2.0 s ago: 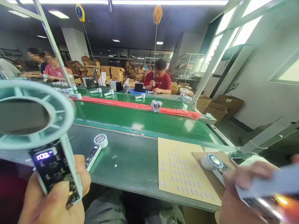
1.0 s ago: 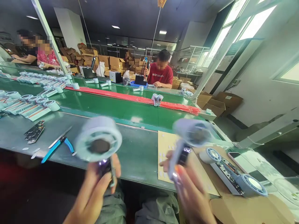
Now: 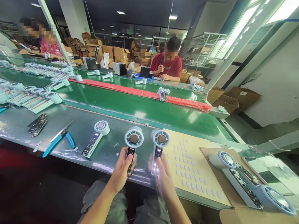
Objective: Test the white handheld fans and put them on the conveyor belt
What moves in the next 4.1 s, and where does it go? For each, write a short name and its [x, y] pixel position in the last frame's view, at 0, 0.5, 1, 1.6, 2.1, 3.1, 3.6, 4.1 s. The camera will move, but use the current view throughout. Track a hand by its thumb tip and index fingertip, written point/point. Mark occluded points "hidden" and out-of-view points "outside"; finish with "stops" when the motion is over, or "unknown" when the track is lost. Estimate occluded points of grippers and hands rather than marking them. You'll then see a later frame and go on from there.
white handheld fan: [132, 149] [130, 148] [132, 151] [132, 145] [137, 144] [156, 95] [153, 91] [156, 94]
white handheld fan: [159, 150] [159, 150] [159, 152] [157, 147] [147, 137] [160, 93] [157, 91] [161, 95]
white handheld fan: [96, 138] [96, 138] [96, 138] [96, 138] [96, 138] hidden hidden [116, 146]
left hand: [131, 154]/[134, 156] [129, 153]/[133, 154] [130, 154]/[134, 157] [131, 150]/[134, 155] [139, 150]/[135, 155] unknown
right hand: [158, 157]/[155, 152] [157, 157]/[155, 152] [159, 157]/[155, 154] [150, 159]/[156, 148] [149, 149]/[146, 146] [158, 100]/[161, 101] [151, 97]/[155, 95] [116, 154]/[115, 152]

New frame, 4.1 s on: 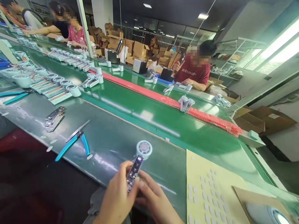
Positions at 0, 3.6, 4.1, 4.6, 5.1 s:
white handheld fan: [137, 165] hidden outside [209, 210] [200, 202]
left hand: [134, 177]/[131, 165] [131, 166]/[132, 163] stops

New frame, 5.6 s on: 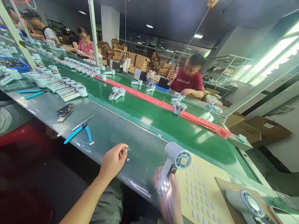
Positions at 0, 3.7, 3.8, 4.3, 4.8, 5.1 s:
white handheld fan: [171, 167] [173, 105] stops
white handheld fan: [114, 93] [120, 161] [118, 173] [118, 202] [135, 211] [137, 210]
white handheld fan: [120, 94] [130, 171] [131, 183] [145, 211] [162, 223] [165, 223]
left hand: [126, 150]/[128, 149] [107, 187]/[115, 176] [107, 205]/[114, 184] [113, 209]/[116, 192] [126, 213]/[130, 199] [126, 215]/[131, 217]
right hand: [173, 171]/[166, 165] [123, 192]/[121, 176] [122, 198]/[123, 180] [142, 222]/[138, 203] outside/[151, 212] outside/[152, 213]

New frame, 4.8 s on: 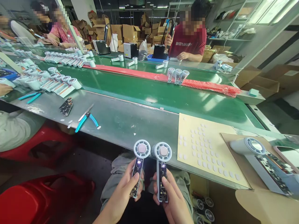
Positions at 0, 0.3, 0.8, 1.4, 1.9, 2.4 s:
left hand: [138, 170]/[140, 162] [137, 171]/[143, 172] [138, 172]/[144, 172] [142, 173]/[146, 176] [142, 174]/[146, 174] [141, 175]/[144, 166]

